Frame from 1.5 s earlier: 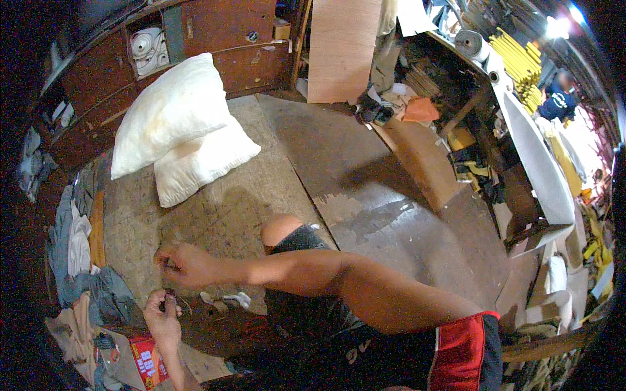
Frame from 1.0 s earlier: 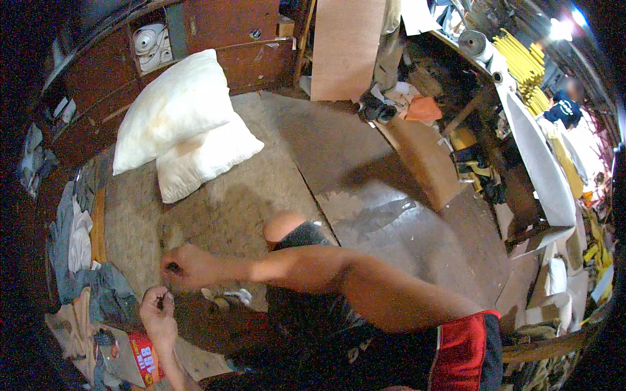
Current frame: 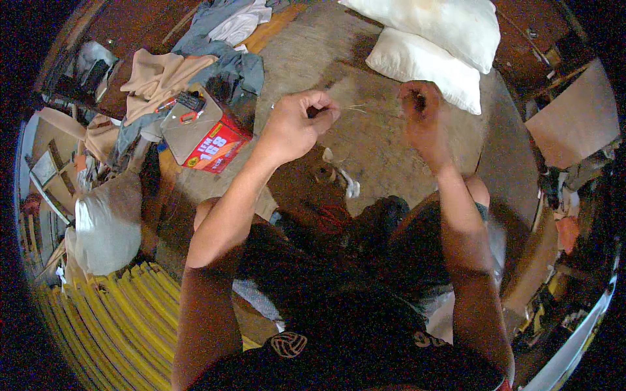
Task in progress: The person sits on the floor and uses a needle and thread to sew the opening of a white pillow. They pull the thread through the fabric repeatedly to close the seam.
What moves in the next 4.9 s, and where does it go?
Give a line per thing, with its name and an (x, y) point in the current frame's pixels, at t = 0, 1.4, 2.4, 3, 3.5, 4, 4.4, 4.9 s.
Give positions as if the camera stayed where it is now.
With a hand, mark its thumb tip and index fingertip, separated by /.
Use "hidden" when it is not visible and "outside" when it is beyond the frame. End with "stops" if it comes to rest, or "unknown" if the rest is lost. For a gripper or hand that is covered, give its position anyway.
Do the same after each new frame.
orange-handled scissors: (335, 219) hidden (351, 160) (350, 148) (350, 148) (349, 148) (350, 147) (343, 155)
needle and thread: (354, 107) hidden (291, 68) (324, 89) (325, 97) (326, 99) (311, 95) (315, 97)
left hand: (335, 113)/(331, 113) (297, 45)/(304, 42) (281, 80)/(280, 79) (314, 98)/(315, 96) (312, 105)/(314, 101) (311, 108)/(310, 103) (302, 97)/(304, 97) (308, 100)/(307, 98)
right hand: (409, 96)/(405, 89) (336, 213)/(337, 208) (334, 166)/(350, 148) (337, 161)/(361, 145) (333, 160)/(358, 136) (333, 160)/(363, 149) (339, 155)/(360, 153) (328, 160)/(330, 162)

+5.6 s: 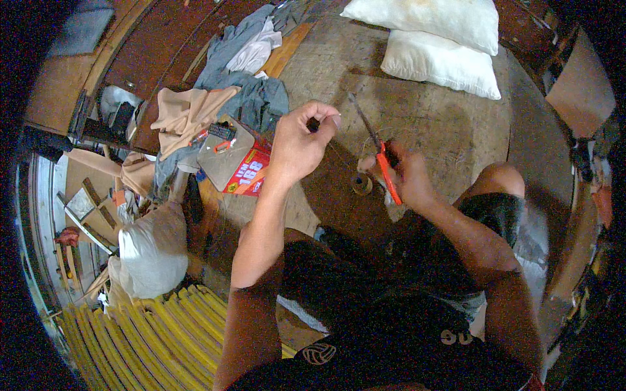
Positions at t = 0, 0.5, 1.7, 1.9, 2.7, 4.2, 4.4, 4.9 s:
white pillow with open seam: (153, 254) (153, 254) (153, 254) (153, 254) (153, 254) (169, 229) (179, 235) (189, 249)
orange-handled scissors: (380, 154) (393, 237) stops
needle and thread: (339, 114) (301, 77) (451, 130) (390, 194) (526, 186) (478, 146) (475, 139) (480, 147)
left hand: (333, 119)/(333, 118) (295, 81)/(297, 78) (156, 231)/(159, 227) (163, 267)/(164, 264) (268, 278)/(259, 280) (154, 276)/(149, 275) (152, 293)/(147, 289) (119, 279)/(114, 273)
right hand: (366, 165)/(380, 159) (384, 227)/(384, 219) (539, 109)/(536, 107) (545, 109)/(544, 107) (578, 125)/(579, 115) (478, 145)/(479, 141) (469, 129)/(468, 126) (476, 136)/(474, 130)

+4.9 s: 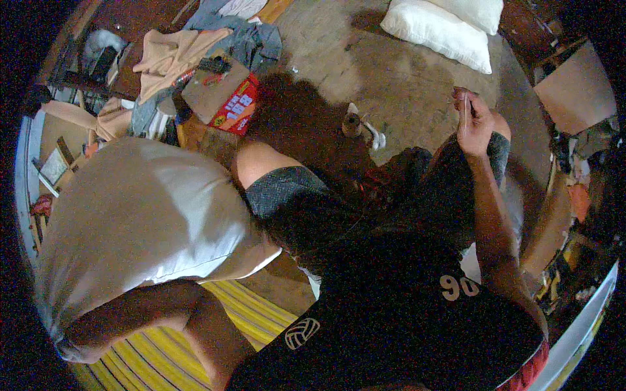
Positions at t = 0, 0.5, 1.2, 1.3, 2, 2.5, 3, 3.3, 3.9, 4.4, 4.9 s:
white pillow with open seam: (142, 225) (118, 110) (473, 65) (509, 101) (449, 122) (460, 107) (469, 109) (470, 109) (476, 114) (479, 112) (452, 93)
needle and thread: (466, 109) (468, 121) (509, 159) (528, 169) (530, 122) (487, 101) (484, 98) (483, 98) (486, 98) (475, 91) (434, 68)
right hand: (462, 97)/(459, 92) (465, 108)/(458, 103) (510, 145)/(497, 142) (533, 154)/(524, 146) (532, 98)/(525, 90) (492, 85)/(493, 90) (488, 84)/(490, 89) (487, 83)/(488, 90) (490, 85)/(491, 89) (478, 78)/(479, 79) (432, 57)/(445, 57)

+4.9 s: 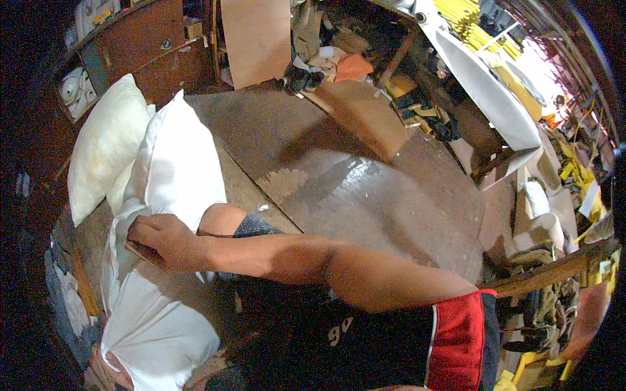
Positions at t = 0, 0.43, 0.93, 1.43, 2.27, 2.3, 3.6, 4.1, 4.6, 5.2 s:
white pillow with open seam: (166, 239) (166, 251) (167, 248) (171, 287) (145, 290) (144, 290) (146, 298) (159, 284) stops
needle and thread: (142, 253) (142, 272) (112, 272) (132, 231) (169, 176) (167, 179) (132, 196) (146, 174) (150, 172) (136, 215)
left hand: (112, 327)/(112, 317) (149, 349)/(153, 343) (127, 333)/(131, 327) (119, 346)/(123, 341) (153, 322)/(127, 302) (151, 326)/(124, 305) (155, 306)/(139, 294) (156, 278)/(147, 271) (162, 273)/(154, 268) (155, 277)/(149, 274)
right hand: (136, 249)/(137, 242) (141, 273)/(140, 266) (99, 272)/(100, 262) (97, 188)/(93, 181) (151, 169)/(146, 165) (151, 173)/(144, 168) (115, 198)/(114, 204) (124, 169)/(123, 181) (125, 177)/(125, 188) (126, 225)/(127, 232)

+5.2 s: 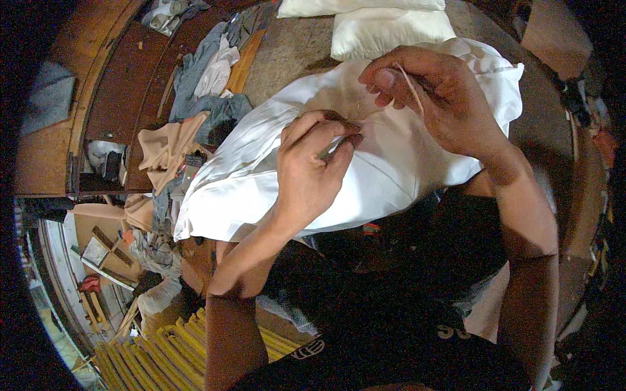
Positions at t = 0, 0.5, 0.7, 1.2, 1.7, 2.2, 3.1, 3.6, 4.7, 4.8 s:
needle and thread: (403, 76) (399, 71) (399, 71) (399, 71) (402, 70) (399, 76) (393, 87) stops
left hand: (349, 140)/(346, 133) (349, 138)/(348, 127) (346, 139)/(345, 128) (333, 135)/(334, 126) (339, 142)/(344, 134) (351, 151)/(348, 137) (350, 144)/(347, 135) (343, 139)/(343, 132) (346, 144)/(342, 136) (347, 145)/(343, 137)
right hand: (383, 76)/(369, 79) (383, 69)/(377, 81) (384, 70)/(376, 81) (385, 70)/(377, 82) (387, 67)/(382, 82) unknown

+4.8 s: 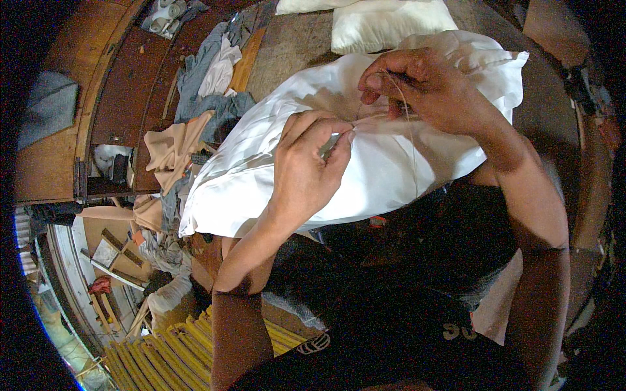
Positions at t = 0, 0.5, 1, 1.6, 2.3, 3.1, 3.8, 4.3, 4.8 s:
needle and thread: (387, 77) (385, 77) (383, 65) (376, 76) (375, 82) (373, 83) (372, 91) (380, 89) (351, 144)
left hand: (348, 137)/(343, 129) (345, 136)/(344, 127) (343, 135)/(343, 128) (343, 134)/(341, 130) (344, 138)/(344, 131) (346, 137)/(345, 128) (348, 130)/(344, 124) (354, 139)/(351, 128) (326, 191)/(316, 189)
right hand: (371, 83)/(368, 91) (367, 78)/(362, 92) (369, 66)/(365, 81) (370, 73)/(356, 86) (363, 84)/(361, 98) (359, 85)/(361, 103) (357, 104)/(353, 100) (367, 78)/(356, 85) (373, 50)/(361, 75)

